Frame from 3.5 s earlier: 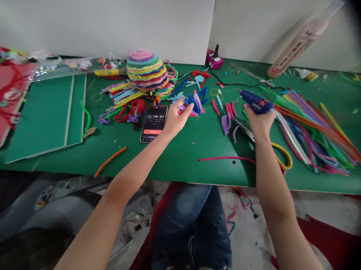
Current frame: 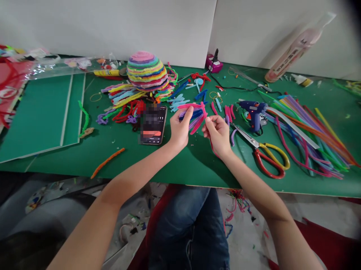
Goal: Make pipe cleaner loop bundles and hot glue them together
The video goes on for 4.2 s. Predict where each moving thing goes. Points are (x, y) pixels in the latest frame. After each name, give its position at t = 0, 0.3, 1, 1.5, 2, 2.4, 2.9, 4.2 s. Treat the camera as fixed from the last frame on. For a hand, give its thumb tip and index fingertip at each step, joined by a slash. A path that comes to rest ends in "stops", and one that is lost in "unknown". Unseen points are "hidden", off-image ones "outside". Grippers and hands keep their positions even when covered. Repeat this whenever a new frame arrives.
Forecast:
pink, purple and blue pipe cleaner loop bundle: (194, 118) (196, 118) (198, 119) (202, 123) (201, 122) (203, 125) (196, 120) (209, 125)
long pink pipe cleaner: (213, 146) (215, 148) (211, 118) (222, 147) (222, 145) (224, 150) (221, 144) (258, 162)
left hand: (192, 105)/(194, 108) (194, 106)/(195, 110) (196, 110)/(198, 113) (199, 114)/(202, 115) (198, 112)/(200, 114) (201, 116)/(203, 117) (192, 109)/(193, 113) (196, 112)/(193, 108)
right hand: (206, 115)/(207, 122) (207, 115)/(209, 120) (210, 117)/(209, 112) (213, 115)/(210, 115) (226, 109)/(212, 111) (214, 114)/(210, 115) (220, 113)/(210, 114) (221, 114)/(217, 117)

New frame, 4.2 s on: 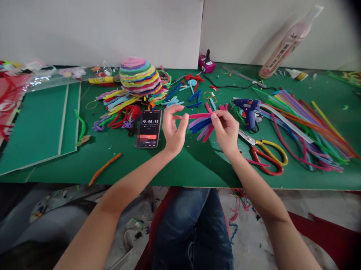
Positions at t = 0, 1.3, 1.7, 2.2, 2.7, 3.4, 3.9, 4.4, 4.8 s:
pink, purple and blue pipe cleaner loop bundle: (201, 125) (198, 130) (196, 132) (196, 135) (196, 134) (199, 133) stops
long pink pipe cleaner: (248, 160) (248, 152) (246, 142) (245, 143) (247, 149) (245, 147) (245, 147) (242, 147) (242, 145)
left hand: (187, 114)/(184, 110) (201, 122)/(193, 114) (197, 128)/(194, 119) (198, 131)/(194, 124) (199, 131)/(193, 124) (199, 120)/(197, 115) (198, 122)/(202, 118) stops
right hand: (212, 113)/(210, 117) (202, 123)/(201, 120) (201, 126)/(200, 123) (199, 126)/(196, 125) (200, 122)/(198, 123) (201, 122)/(201, 124) (201, 121)/(202, 123) (203, 122)/(202, 123) (204, 123)/(202, 125)

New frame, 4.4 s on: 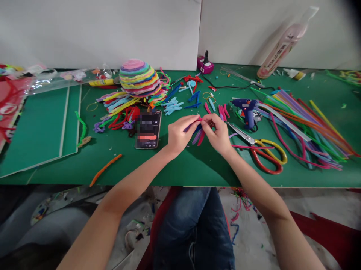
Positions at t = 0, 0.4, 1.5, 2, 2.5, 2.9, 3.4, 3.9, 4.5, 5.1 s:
pink, purple and blue pipe cleaner loop bundle: (198, 133) (199, 132) (201, 133) (203, 127) (201, 127) (201, 126) (201, 127) (201, 127) (200, 129) (197, 129)
long pink pipe cleaner: (241, 146) (241, 144) (247, 138) (247, 137) (245, 143) (246, 137) (246, 136) (246, 136) (246, 136) (247, 141)
left hand: (198, 122)/(201, 118) (199, 123)/(202, 119) (203, 127)/(201, 124) (200, 125)/(200, 118) (200, 128)/(202, 119) (202, 127)/(202, 121) (201, 127)/(202, 126) (202, 129)/(202, 122) (201, 126)/(201, 125) (183, 103)/(200, 119)
right hand: (202, 122)/(201, 123) (203, 123)/(201, 125) (204, 128)/(208, 127) (204, 124)/(202, 124) (203, 126)/(201, 127) (205, 125)/(201, 126) (205, 126)/(201, 127) (205, 125)/(202, 126) (202, 126)/(201, 125) (206, 121)/(205, 123)

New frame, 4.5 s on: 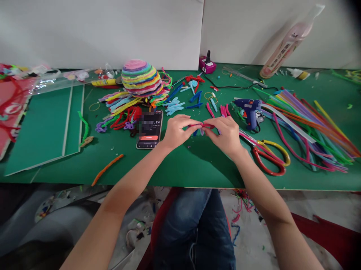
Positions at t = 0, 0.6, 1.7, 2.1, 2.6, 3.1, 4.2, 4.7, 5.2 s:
pink, purple and blue pipe cleaner loop bundle: (201, 130) (199, 129) (200, 135) (198, 135) (198, 135) (200, 131) (203, 107) (201, 125) (196, 126)
long pink pipe cleaner: (248, 137) (249, 142) (248, 148) (248, 148) (254, 166) (252, 161) (174, 155) (166, 155) (155, 174)
left hand: (202, 126)/(203, 126) (184, 104)/(202, 119) (200, 125)/(200, 127) (197, 125)/(198, 128) (198, 125)/(199, 127) (198, 117)/(198, 126) (199, 114)/(203, 117) (205, 135)/(206, 134) (205, 137)/(204, 136)
right hand: (203, 127)/(202, 126) (207, 122)/(206, 124) (204, 123)/(200, 124) (202, 125)/(199, 126) (201, 124)/(200, 125) (206, 121)/(206, 122) (209, 118)/(212, 119) (207, 120)/(208, 123) (202, 124)/(207, 127)

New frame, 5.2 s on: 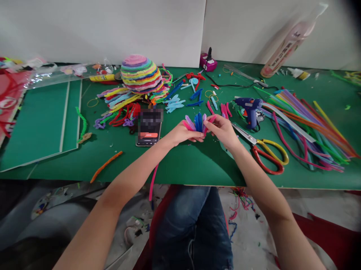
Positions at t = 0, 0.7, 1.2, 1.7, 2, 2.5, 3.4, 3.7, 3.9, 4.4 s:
pink, purple and blue pipe cleaner loop bundle: (197, 124) (198, 123) (201, 134) (195, 125) (195, 126) (194, 126) (216, 100) (220, 97) (192, 118) (180, 103)
long pink pipe cleaner: (155, 172) (150, 174) (147, 182) (145, 180) (145, 184) (146, 184) (188, 126) (197, 116) (203, 102) (213, 83)
left hand: (205, 135)/(204, 134) (202, 127)/(198, 130) (205, 144)/(191, 141) (201, 134)/(198, 131) (203, 139)/(199, 128) (203, 139)/(196, 128) (193, 110)/(191, 108) (213, 130)/(216, 124) (213, 125)/(214, 128) (192, 106)/(197, 110)
right hand: (203, 122)/(207, 126) (202, 127)/(205, 123) (198, 128)/(203, 130) (207, 123)/(208, 123) (203, 125)/(205, 124) (201, 125)/(202, 123) (222, 111)/(221, 116) (226, 111)/(223, 114) (205, 129)/(203, 130) (232, 122)/(249, 131)

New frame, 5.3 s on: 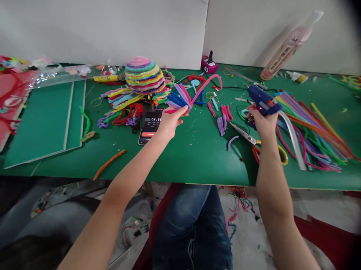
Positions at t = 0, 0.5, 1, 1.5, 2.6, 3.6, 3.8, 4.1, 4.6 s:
blue hot glue gun: (262, 100) (224, 120) (223, 121) (224, 120) (250, 107) (247, 109) stops
pink, purple and blue pipe cleaner loop bundle: (180, 99) (184, 100) (186, 101) (187, 101) (182, 97) (194, 106) (198, 110) stops
long pink pipe cleaner: (206, 82) (208, 85) (213, 88) (214, 89) (206, 76) (221, 98) (226, 107) (227, 110) (241, 116)
left hand: (190, 106)/(185, 108) (192, 109)/(191, 110) (194, 111)/(193, 112) (194, 111)/(193, 113) (189, 105)/(188, 106) (199, 116)/(199, 117) (203, 123)/(203, 123) (205, 127)/(204, 126) (204, 124)/(201, 126)
right hand: (249, 107)/(246, 109) (214, 124)/(222, 127) (214, 127)/(221, 128) (216, 126)/(222, 127) (239, 111)/(249, 112) (223, 113)/(223, 117) (215, 116)/(215, 118) (213, 118)/(215, 122) (211, 120)/(210, 122)

